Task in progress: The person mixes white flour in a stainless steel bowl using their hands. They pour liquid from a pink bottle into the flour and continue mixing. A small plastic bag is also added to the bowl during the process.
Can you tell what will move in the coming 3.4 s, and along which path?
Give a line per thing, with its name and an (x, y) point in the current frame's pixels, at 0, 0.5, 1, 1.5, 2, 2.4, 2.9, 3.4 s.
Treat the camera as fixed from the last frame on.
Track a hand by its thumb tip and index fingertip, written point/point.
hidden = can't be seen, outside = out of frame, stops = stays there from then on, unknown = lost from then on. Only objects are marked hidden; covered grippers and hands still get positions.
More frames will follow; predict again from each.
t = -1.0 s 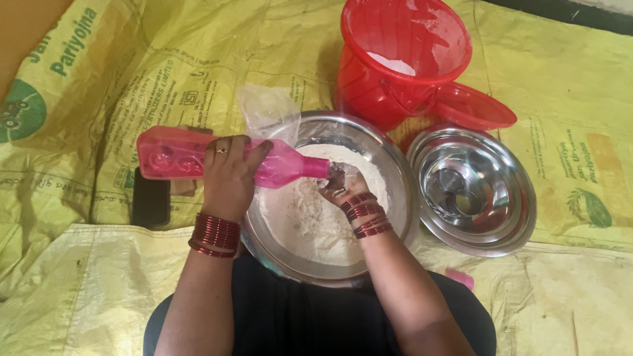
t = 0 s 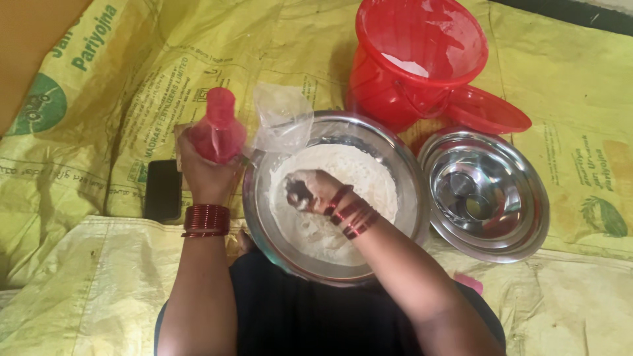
pink plastic bottle: (219, 133) (207, 144) (211, 145) (208, 141) (206, 144) stops
left hand: (242, 153)/(200, 126) (232, 159)/(191, 142) (233, 158)/(194, 135) (227, 151)/(183, 127) (221, 141)/(178, 119) (224, 142)/(171, 120) (250, 175)/(215, 179) (249, 191)/(235, 182)
right hand: (290, 174)/(290, 181) (351, 196)/(361, 207) (338, 166)/(337, 172) (351, 224)/(351, 207) (318, 191)/(335, 159) (325, 203)/(317, 182) (354, 253)/(345, 204) (347, 179)/(364, 166)

